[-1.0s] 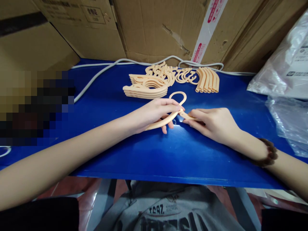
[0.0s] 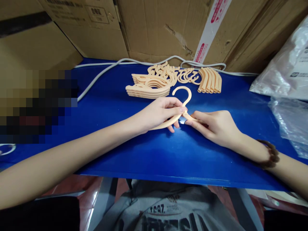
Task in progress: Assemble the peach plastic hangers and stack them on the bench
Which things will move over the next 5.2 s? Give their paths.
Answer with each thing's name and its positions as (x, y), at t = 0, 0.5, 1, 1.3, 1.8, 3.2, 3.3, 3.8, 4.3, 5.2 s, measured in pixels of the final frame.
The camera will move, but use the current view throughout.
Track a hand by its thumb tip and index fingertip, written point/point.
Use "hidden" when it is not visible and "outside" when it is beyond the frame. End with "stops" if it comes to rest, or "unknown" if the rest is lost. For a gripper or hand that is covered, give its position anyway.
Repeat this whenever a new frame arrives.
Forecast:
peach folding plastic hanger: (183, 112) (183, 111) (183, 110) (183, 110) (184, 111) (184, 111) (184, 111) (186, 114) (187, 115) (197, 120)
left hand: (186, 109)/(186, 114) (185, 108)/(191, 113) (186, 107)/(192, 113) (186, 107)/(192, 113) (186, 109)/(190, 119) (183, 115)/(173, 113) (182, 115)/(173, 113) (184, 119)/(175, 116) (184, 122)/(176, 117) (185, 130)/(185, 124)
right hand: (188, 123)/(194, 126) (186, 120)/(195, 127) (185, 117)/(197, 129) (184, 116)/(196, 129) (185, 117)/(194, 128) (193, 108)/(199, 104) (194, 108)/(198, 105) (193, 109)/(192, 103) (193, 111)/(186, 107) (197, 109)/(196, 111)

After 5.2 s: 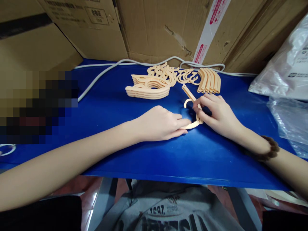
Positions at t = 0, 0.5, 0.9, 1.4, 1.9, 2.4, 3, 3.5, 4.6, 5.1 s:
peach folding plastic hanger: (196, 120) (197, 113) (196, 112) (196, 113) (196, 113) (192, 108) (193, 108) (192, 108) (194, 109) (202, 107)
small peach hanger clip: hidden hidden hidden hidden hidden hidden (164, 65) (164, 50) (177, 107) (178, 108)
left hand: (185, 130)/(185, 124) (183, 116)/(185, 113) (179, 115)/(187, 113) (178, 117)/(187, 116) (182, 109)/(189, 107) (166, 65)/(164, 65) (171, 75)/(156, 69) (167, 59)/(161, 61) (178, 113)/(171, 113) (179, 110)/(172, 113)
right hand: (196, 109)/(195, 111) (203, 103)/(197, 106) (201, 102)/(196, 105) (201, 103)/(196, 106) (200, 103)/(199, 105) (190, 118)/(186, 115) (189, 120)/(185, 118) (189, 119)/(185, 117) (189, 121)/(187, 120) (190, 120)/(188, 117)

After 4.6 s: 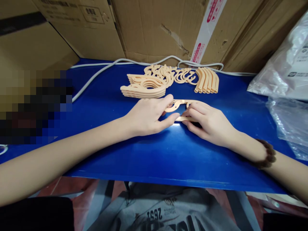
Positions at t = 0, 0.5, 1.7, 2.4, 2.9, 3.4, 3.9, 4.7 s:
peach folding plastic hanger: (190, 109) (198, 107) (200, 106) (201, 106) (200, 108) (198, 109) (197, 110) (195, 111)
small peach hanger clip: (172, 107) (173, 108) (174, 108) (173, 111) (170, 115) (171, 117) stops
left hand: (174, 113)/(166, 114) (175, 110)/(169, 113) (174, 108)/(169, 112) (173, 111)/(165, 117) (175, 121)/(165, 120) (175, 122)/(166, 117) (175, 121)/(166, 117) (176, 121)/(162, 117)
right hand: (185, 121)/(183, 121) (186, 120)/(185, 117) (186, 118)/(185, 113) (185, 119)/(183, 113) (184, 122)/(181, 114) (184, 123)/(182, 119) (184, 123)/(183, 119) (184, 124)/(184, 122)

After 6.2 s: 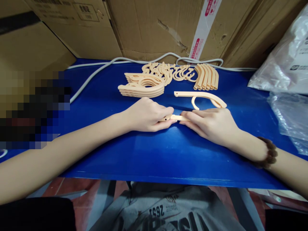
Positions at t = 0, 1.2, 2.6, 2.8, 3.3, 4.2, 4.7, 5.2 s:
peach folding plastic hanger: (197, 107) (198, 115) (195, 124) (196, 124) (196, 125) (196, 125) (196, 123) (192, 119)
small peach hanger clip: (166, 119) (168, 120) (168, 122) (173, 123) (176, 124) hidden hidden (175, 111)
left hand: (172, 120)/(162, 119) (174, 121)/(166, 120) (172, 112)/(174, 114) (173, 113)/(177, 113) (178, 117)/(172, 116) (179, 131)/(174, 126) (180, 132)/(175, 126) (178, 116)/(176, 114)
right hand: (183, 120)/(185, 117) (197, 104)/(201, 105) (194, 106)/(191, 103) (194, 106)/(192, 103) (194, 106)/(193, 102) (194, 106)/(193, 103) (194, 105)/(194, 102) (190, 110)/(192, 109)

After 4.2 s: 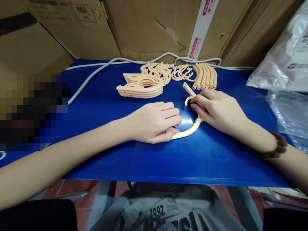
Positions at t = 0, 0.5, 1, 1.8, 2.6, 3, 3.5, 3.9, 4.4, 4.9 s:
peach folding plastic hanger: (195, 124) (196, 123) (191, 118) (183, 122) (177, 117) (174, 118) (174, 117) (174, 116) stops
small peach hanger clip: hidden hidden (174, 111) (178, 111) (181, 108) (179, 106) (180, 104) stops
left hand: (179, 131)/(173, 126) (179, 132)/(174, 126) (177, 116)/(175, 114) (172, 112)/(175, 108) (173, 114)/(176, 114) (175, 114)/(173, 112) (175, 114)/(174, 111) (177, 118)/(174, 109) stops
right hand: (193, 105)/(192, 102) (193, 105)/(193, 102) (189, 110)/(191, 109) (190, 116)/(187, 119) (183, 121)/(185, 116) (182, 127)/(185, 125) (183, 129)/(184, 127) (186, 114)/(183, 110) (166, 73)/(174, 73) (165, 74)/(171, 75)

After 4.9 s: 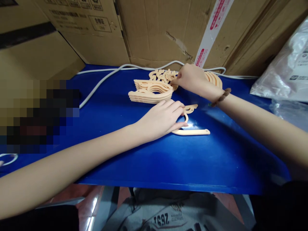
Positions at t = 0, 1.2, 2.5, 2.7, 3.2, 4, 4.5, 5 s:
small peach hanger clip: (174, 85) (182, 59) (210, 111) (209, 111) (207, 113) (213, 118) stops
left hand: (188, 124)/(182, 115) (187, 122)/(181, 115) (192, 141)/(197, 117) (192, 141)/(195, 125) (187, 131)/(187, 129) (188, 125)/(188, 125) stops
right hand: (172, 81)/(178, 82) (182, 63)/(187, 69) (213, 108)/(200, 118) (211, 109)/(198, 118) (208, 111)/(200, 119) (204, 120)/(208, 127) (204, 121)/(212, 128) (203, 121)/(208, 127)

